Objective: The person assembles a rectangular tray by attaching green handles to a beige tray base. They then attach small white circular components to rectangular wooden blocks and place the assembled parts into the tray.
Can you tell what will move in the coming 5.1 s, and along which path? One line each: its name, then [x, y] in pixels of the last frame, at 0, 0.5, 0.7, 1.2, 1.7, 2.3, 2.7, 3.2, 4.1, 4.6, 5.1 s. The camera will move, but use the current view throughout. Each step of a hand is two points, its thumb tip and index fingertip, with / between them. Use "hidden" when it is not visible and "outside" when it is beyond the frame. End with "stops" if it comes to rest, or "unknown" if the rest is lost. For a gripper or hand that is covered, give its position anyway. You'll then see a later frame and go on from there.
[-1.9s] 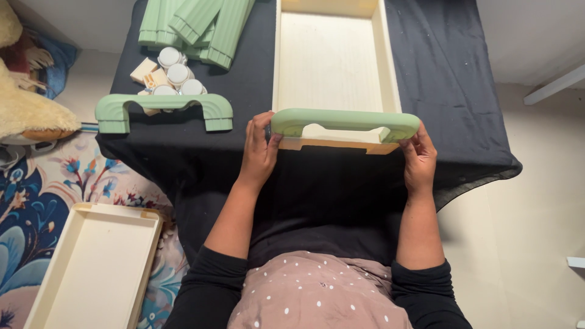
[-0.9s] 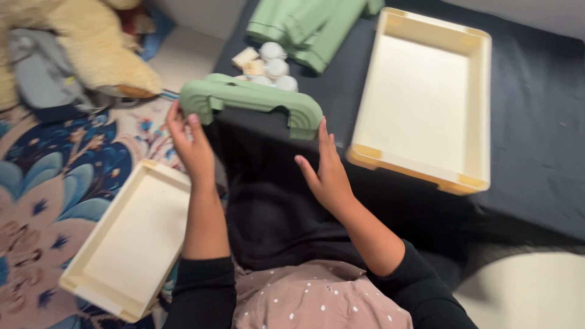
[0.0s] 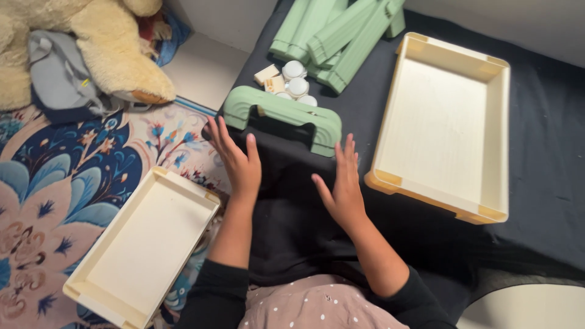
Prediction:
beige rectangular tray: [442, 126] [442, 126] [468, 107] [539, 142] [524, 162] [522, 168] [388, 147] [105, 237] [114, 269] [157, 242] [157, 242]
left hand: [251, 137]/[221, 118] [420, 191]/[435, 169] [422, 184]/[436, 164] [415, 153]/[428, 134] [426, 150]/[429, 124] [401, 162]/[405, 114] [267, 184]/[249, 130] [83, 312]/[26, 308] [126, 302]/[104, 292] [353, 202]/[362, 189] [380, 182]/[380, 179]
right hand: [315, 178]/[338, 144] [447, 195]/[469, 173] [452, 198]/[461, 177] [432, 220]/[448, 196] [566, 218]/outside [578, 243]/outside [476, 192]/[504, 171] [241, 183]/[222, 171] [216, 214]/[204, 204] [404, 205]/[415, 192] [435, 201]/[438, 196]

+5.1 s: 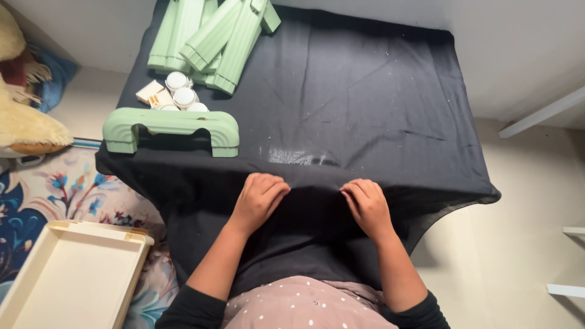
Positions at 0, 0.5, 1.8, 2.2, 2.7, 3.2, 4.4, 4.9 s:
green arched handle: [171, 124] [171, 124] [171, 124] [189, 144] [194, 148] [300, 97] [294, 48] [298, 60]
green arched handle: [172, 115] [172, 115] [172, 115] [190, 135] [194, 138] [297, 85] [280, 48] [285, 58]
left hand: [287, 191]/[285, 187] [342, 195]/[349, 186] [146, 191]/[118, 198] [146, 205]/[150, 207] [154, 164]/[119, 152] [254, 122]/[238, 98] [283, 78]/[272, 75] [110, 119]/[115, 110]
right hand: [344, 191]/[344, 186] [486, 195]/[515, 181] [273, 177]/[269, 167] [224, 157]/[231, 128] [232, 155]/[246, 135] [338, 91]/[349, 71] [285, 89]/[287, 67] [215, 146]/[213, 110]

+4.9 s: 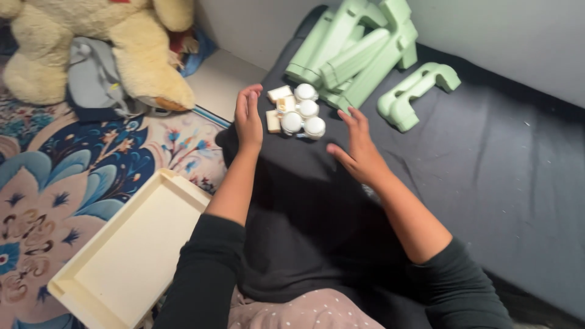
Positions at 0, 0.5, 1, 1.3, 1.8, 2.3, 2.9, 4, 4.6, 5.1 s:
white caster wheel: [292, 122] [291, 137] [291, 140] [290, 147] [319, 165] [399, 190] [453, 199] hidden hidden [491, 204]
three white caster wheels: [309, 110] [307, 121] [306, 124] [307, 129] [331, 143] [413, 165] [480, 181] [504, 189] [525, 195] [529, 203]
cream rectangular block: [272, 122] hidden hidden hidden hidden [390, 182] [458, 189] hidden [491, 182] [491, 182]
three cream rectangular blocks: [282, 99] [285, 113] [287, 114] [288, 124] [315, 143] [401, 164] [473, 173] [480, 163] [512, 173] [512, 173]
left hand: [252, 90]/[258, 84] [279, 105]/[279, 93] [289, 107]/[283, 89] [285, 106]/[287, 97] [305, 122]/[313, 122] [382, 142]/[388, 140] [447, 151]/[452, 149] [509, 182]/[505, 155] [523, 175]/[533, 156] [289, 243]/[279, 242]
right hand: [330, 147]/[342, 113] [312, 111]/[308, 103] [314, 108]/[308, 97] [312, 109]/[306, 100] [321, 187]/[336, 122] [387, 207]/[428, 148] [450, 200]/[499, 167] [460, 206]/[530, 173] [479, 213]/[540, 184] [485, 215]/[518, 193]

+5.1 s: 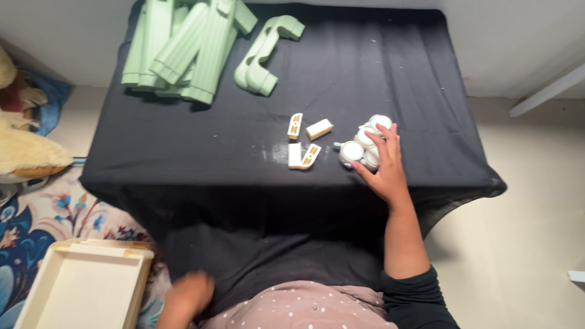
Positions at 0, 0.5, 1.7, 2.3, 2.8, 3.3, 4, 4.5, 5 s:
white caster wheel: [352, 153] [355, 155] [359, 151] [360, 153] [360, 149] [357, 155] [344, 149] [328, 146] [325, 145]
cream rectangular block: [294, 155] [294, 155] [294, 155] [294, 155] [294, 155] [293, 141] [293, 126] [293, 135] [292, 137]
left hand: [213, 276]/[205, 279] [204, 293]/[198, 280] [199, 287]/[196, 280] [201, 301]/[202, 292] [315, 174]/[309, 159] [314, 153]/[302, 143] [293, 132]/[294, 112] [305, 142]/[298, 130] [303, 140]/[302, 129]
right hand: [351, 164]/[365, 133] [354, 164]/[369, 135] [358, 164]/[373, 134] [360, 163]/[374, 135] [349, 165]/[357, 141] [350, 167]/[354, 143] [359, 120]/[338, 123] [333, 142]/[325, 129] [323, 155]/[326, 131]

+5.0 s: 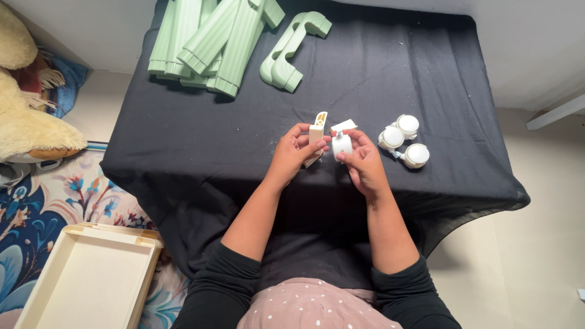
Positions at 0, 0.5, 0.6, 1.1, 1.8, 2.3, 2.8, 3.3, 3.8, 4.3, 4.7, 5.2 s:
white caster wheel: [342, 146] [347, 141] [349, 146] [360, 145] [332, 152] [341, 172] [358, 202] [353, 206] [350, 207] [351, 217] [353, 210] [355, 209]
cream rectangular block: [316, 136] [319, 136] [316, 135] [314, 141] [302, 157] [307, 173] [316, 203] [312, 213] [311, 212] [312, 221] [318, 211] [324, 213]
left hand: [322, 140]/[320, 130] [319, 140]/[321, 119] [318, 140]/[320, 118] [313, 142]/[318, 127] [300, 138]/[309, 141] [300, 145]/[318, 154] [310, 167]/[326, 183] [303, 165]/[318, 190] [306, 166]/[317, 192] [310, 171]/[316, 200] [314, 165]/[324, 189] [323, 177]/[325, 190]
right hand: [340, 156]/[343, 132] [352, 152]/[347, 130] [354, 156]/[349, 131] [376, 130]/[350, 136] [338, 133]/[323, 146] [349, 146]/[331, 164] [376, 169]/[345, 187] [374, 160]/[338, 195] [373, 164]/[338, 195] [378, 173]/[338, 203] [378, 173]/[341, 198] [361, 173]/[346, 195]

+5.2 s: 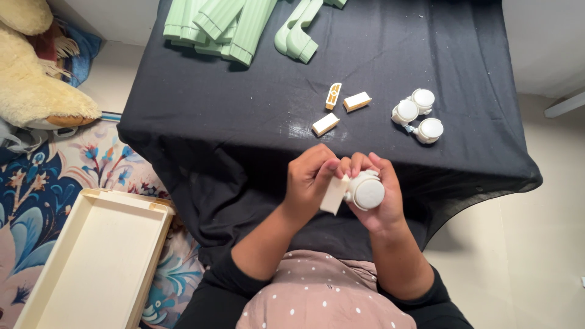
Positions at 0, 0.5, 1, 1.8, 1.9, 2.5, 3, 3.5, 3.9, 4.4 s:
white caster wheel: [367, 192] [359, 194] [365, 192] [362, 186] [375, 180] [259, 144] [201, 137] [192, 130] [199, 119] [199, 119]
cream rectangular block: [335, 194] [326, 191] [334, 192] [333, 185] [345, 175] [236, 136] [180, 136] [180, 134] [189, 137] [180, 110]
left hand: [335, 156]/[337, 171] [331, 133]/[368, 139] [314, 130]/[353, 166] [321, 130]/[361, 149] [322, 135]/[357, 148] [240, 141]/[246, 138] [189, 140]/[182, 131] [187, 143]/[179, 135] [189, 139]/[180, 126] [347, 130]/[354, 117]
right hand: [375, 155]/[358, 177] [380, 157]/[355, 178] [394, 165]/[361, 177] [390, 154]/[358, 172] [405, 152]/[372, 167] [263, 148]/[272, 126] [210, 141]/[221, 124] [212, 133]/[220, 120] [226, 143]/[224, 127] [373, 129]/[376, 116]

